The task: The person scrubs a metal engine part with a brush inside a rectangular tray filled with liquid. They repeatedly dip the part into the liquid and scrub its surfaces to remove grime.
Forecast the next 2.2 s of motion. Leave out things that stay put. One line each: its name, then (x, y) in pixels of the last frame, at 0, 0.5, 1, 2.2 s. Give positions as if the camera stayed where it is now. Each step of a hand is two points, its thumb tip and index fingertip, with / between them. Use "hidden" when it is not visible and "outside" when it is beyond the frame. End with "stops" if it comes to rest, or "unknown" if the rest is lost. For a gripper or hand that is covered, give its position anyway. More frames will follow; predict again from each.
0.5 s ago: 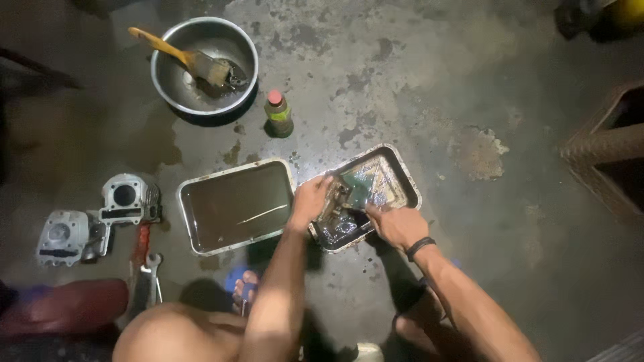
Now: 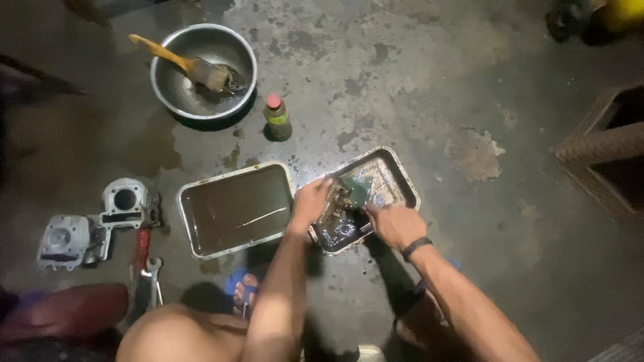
grimy metal engine part: (334, 202) (331, 202) (333, 212) (334, 218)
small scrubbing brush: (362, 206) (363, 215) (354, 212) (345, 213)
left hand: (329, 181)/(328, 194) (328, 180)/(326, 194) (318, 187)/(324, 191) (315, 202)/(326, 206)
right hand: (371, 218)/(365, 212) (372, 225)/(372, 231) (364, 234)/(358, 213) (351, 235)/(344, 217)

